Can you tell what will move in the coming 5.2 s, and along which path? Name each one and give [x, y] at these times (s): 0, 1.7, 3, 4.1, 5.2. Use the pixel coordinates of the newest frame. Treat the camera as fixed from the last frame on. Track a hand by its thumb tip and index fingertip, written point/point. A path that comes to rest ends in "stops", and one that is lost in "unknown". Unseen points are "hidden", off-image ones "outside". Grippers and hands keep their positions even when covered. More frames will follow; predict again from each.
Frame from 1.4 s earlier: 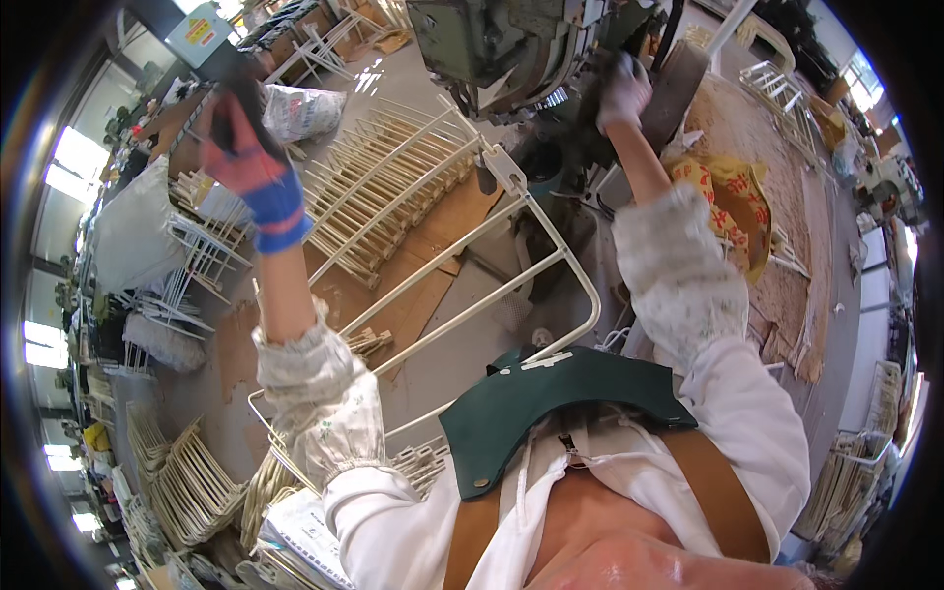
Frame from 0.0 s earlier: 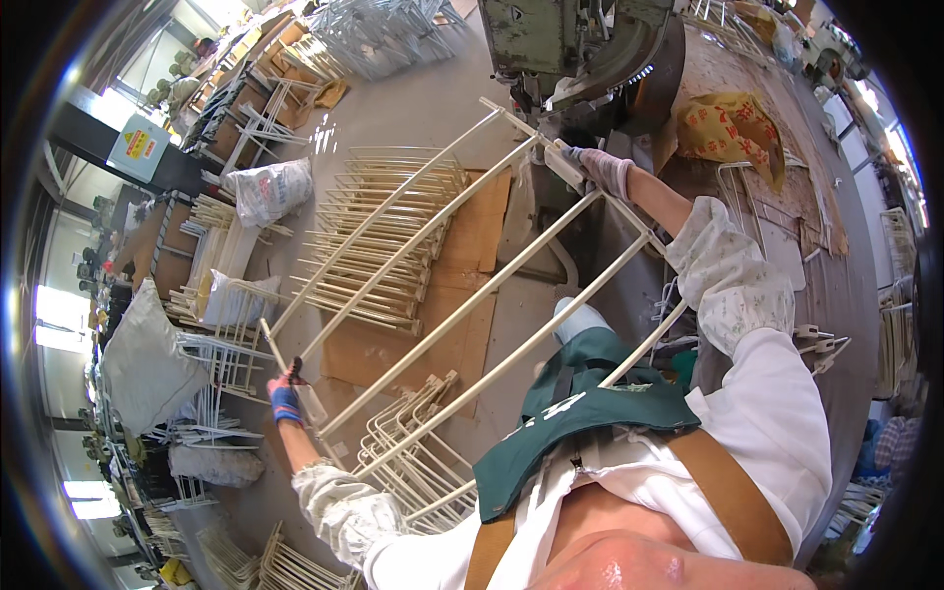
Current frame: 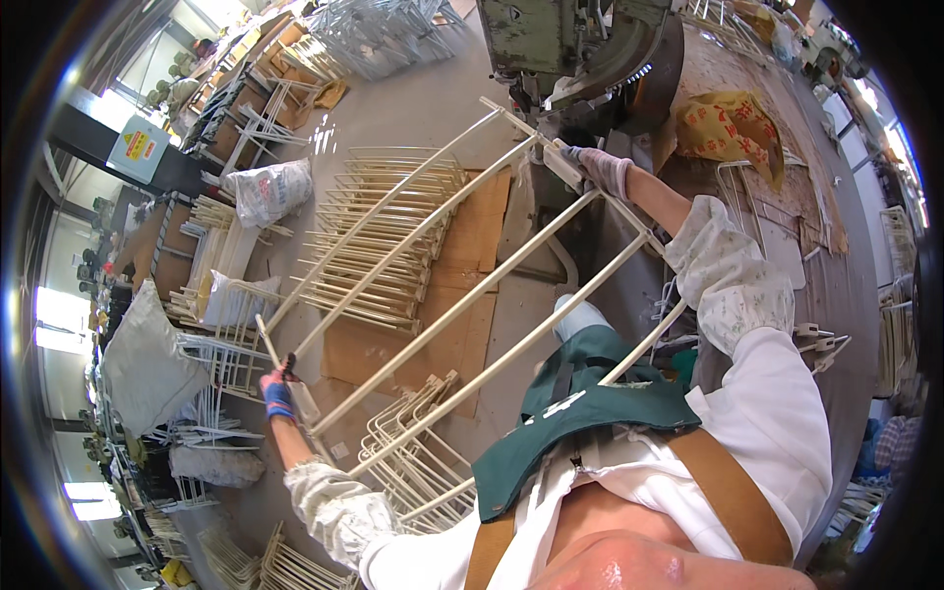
cream tubular rack with crossbars: [454, 307] [401, 342] [480, 373] [509, 369] [450, 339]
left hand: [283, 367]/[285, 383] [213, 447]/[176, 437] [250, 421]/[269, 429] [294, 432]/[312, 443] [254, 346]/[254, 366]
right hand: [550, 158]/[544, 165] [482, 152]/[488, 170] [521, 133]/[523, 137] [520, 154]/[523, 154] [506, 135]/[502, 135]

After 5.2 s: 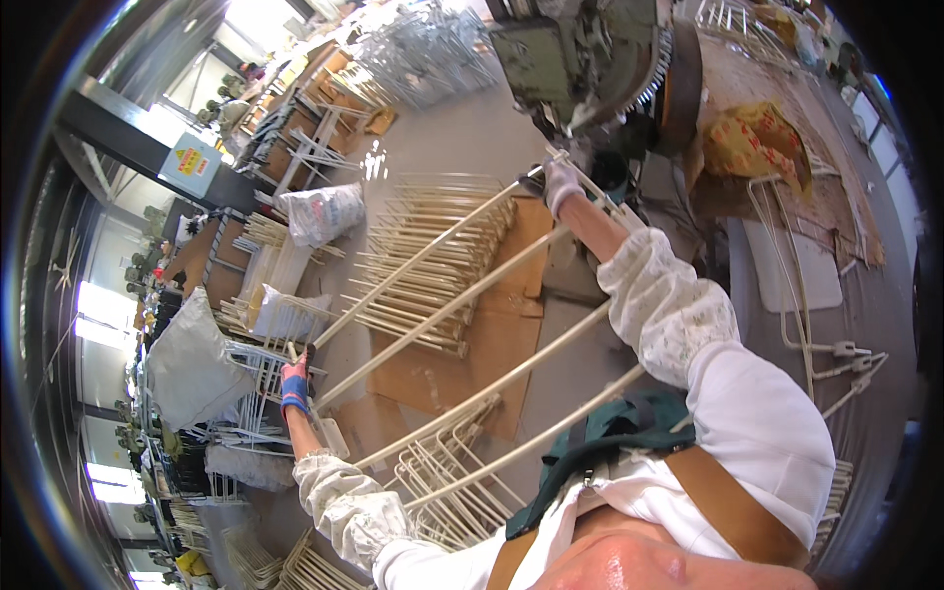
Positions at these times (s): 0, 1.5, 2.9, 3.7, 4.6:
cream tubular rack with crossbars: [479, 354] [497, 350] [364, 379] [396, 345] hidden
left hand: [301, 355]/[299, 373] [296, 338]/[302, 356] [402, 465]/[410, 467] [435, 399]/[445, 397] [448, 381]/[452, 384]
right hand: [538, 164]/[533, 164] [593, 190]/[603, 208] [365, 376]/[366, 371] [423, 342]/[420, 338] [606, 396]/[606, 398]

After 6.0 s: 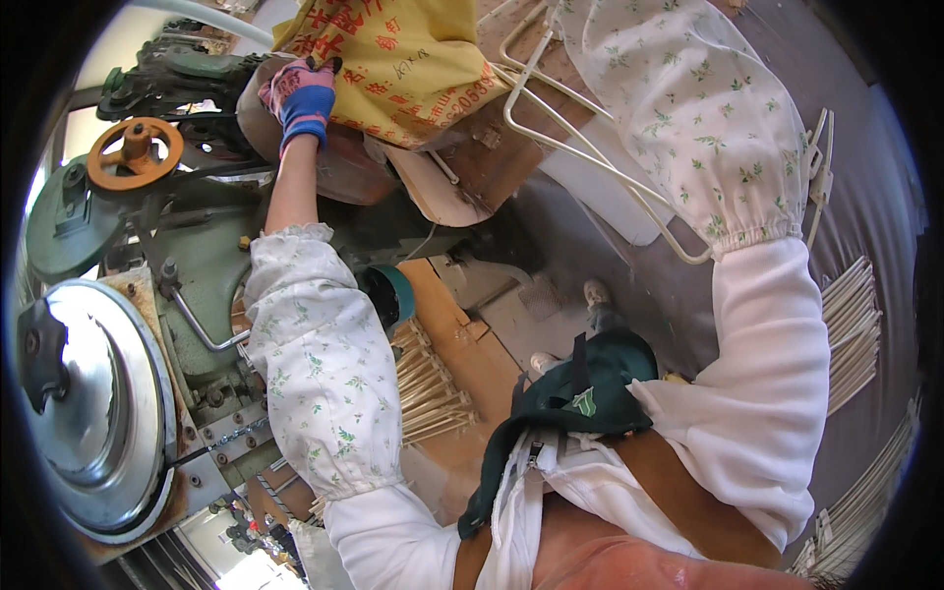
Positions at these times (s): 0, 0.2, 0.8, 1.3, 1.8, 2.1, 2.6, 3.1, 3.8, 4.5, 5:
U-shaped cream tube with white brackets: [597, 165] [597, 165] [659, 204] [665, 269] [619, 316] [607, 317] [659, 445] [595, 569] [587, 510] [619, 478] [643, 458]
left hand: [331, 62]/[311, 68] [341, 72]/[321, 77] [485, 207]/[463, 192] [561, 229]/[576, 221] [588, 302]/[598, 305] [582, 290]/[586, 292] [535, 285]/[537, 276] [438, 395]/[465, 376] [354, 397]/[373, 404] [340, 384]/[361, 391] [346, 381]/[364, 390]
right hand: outside outside [676, 244]/[692, 212] [708, 299]/[711, 296] [783, 305]/[800, 303] [799, 290]/[819, 293] unknown

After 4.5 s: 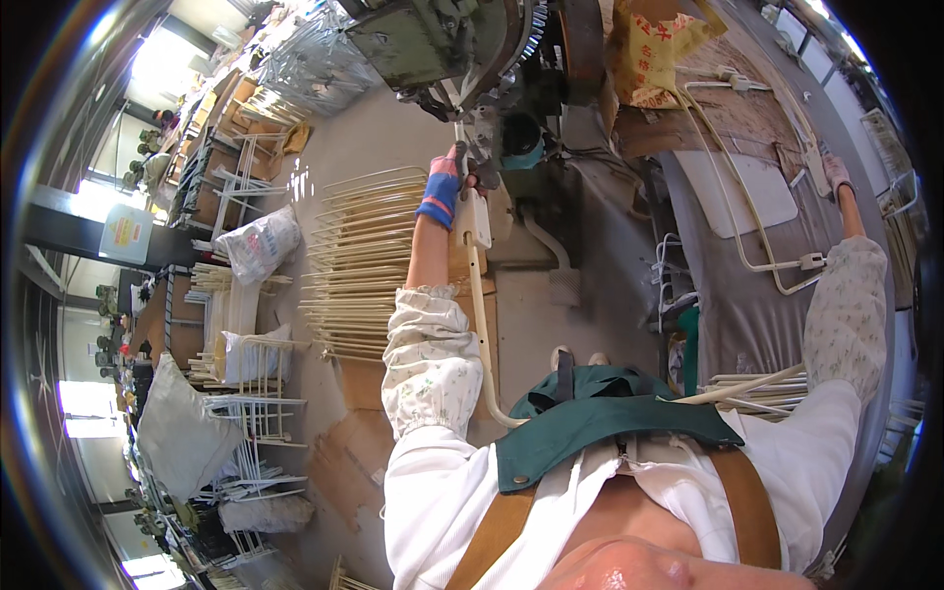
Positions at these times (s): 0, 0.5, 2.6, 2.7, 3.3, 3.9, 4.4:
U-shaped cream tube with white brackets: [649, 409] [675, 400] [720, 417] [722, 410] [729, 402] [726, 405] [687, 417]
left hand: [463, 141]/[473, 163] [471, 143]/[476, 165] [703, 419]/[711, 413] [703, 412]/[711, 406] [713, 406]/[722, 400] [715, 407]/[724, 401] [744, 348]/[748, 334]
right hand: [825, 150]/[827, 162] [823, 146]/[823, 155] [757, 286]/[752, 282] [754, 274]/[748, 264] [731, 365]/[730, 344] [747, 386]/[752, 377] [806, 311]/[811, 289]

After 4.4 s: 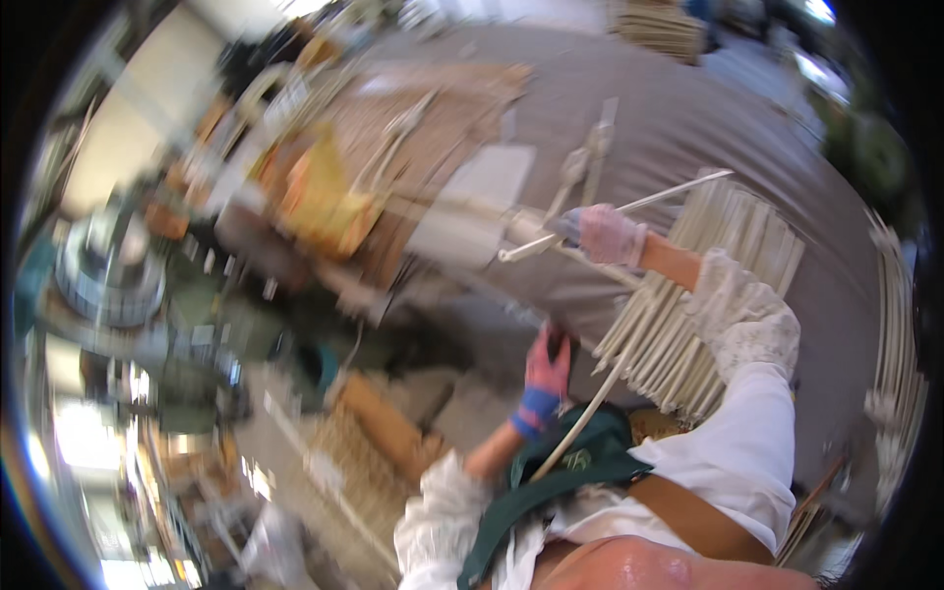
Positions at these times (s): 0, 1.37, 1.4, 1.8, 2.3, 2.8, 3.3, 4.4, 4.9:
U-shaped cream tube with white brackets: [568, 438] [568, 434] [569, 433] [577, 426] [567, 452] [554, 479] [601, 442] [535, 453] [541, 463]
straight cream tube: [617, 212] [370, 304] [376, 299] [363, 285] [354, 273] [357, 269] [377, 248] [325, 285] [321, 276]
left hand: [555, 341]/[548, 326] [284, 393]/[294, 391] [285, 390]/[295, 389] [293, 387]/[295, 388] [289, 375]/[293, 386] [285, 376]/[294, 384] [324, 502]/[333, 495] [352, 489]/[364, 483] [339, 489]/[350, 481]
right hand: [575, 238]/[556, 221] [471, 194]/[473, 187] [485, 187]/[488, 184] [472, 174]/[474, 191] [458, 119]/[465, 136] [463, 125]/[480, 139] [473, 108]/[487, 117] [433, 101]/[441, 106] [441, 90]/[452, 98]

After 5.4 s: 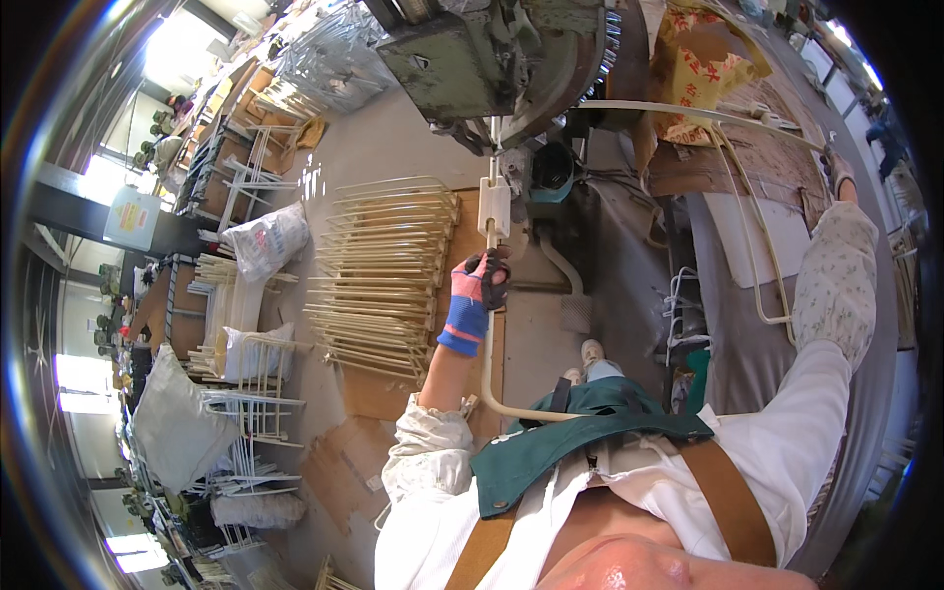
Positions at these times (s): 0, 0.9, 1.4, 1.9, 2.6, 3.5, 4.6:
U-shaped cream tube with white brackets: [619, 416] [656, 394] [675, 398] [654, 403] [665, 409] [639, 415] [672, 394]
straight cream tube: [671, 108] [662, 108] [682, 129] [662, 134] [671, 114] [662, 128] [690, 124]
left hand: [490, 251]/[505, 251] [507, 255]/[519, 255] [473, 253]/[482, 254] [466, 261]/[470, 262] [492, 207]/[494, 213] [397, 253]/[385, 252] [690, 296]/[700, 266]
right hand: [825, 143]/[824, 157] [796, 127]/[797, 140] [795, 158]/[793, 174] [783, 168]/[786, 186] [799, 126]/[802, 147] [792, 370]/[792, 362] [721, 318]/[726, 299]

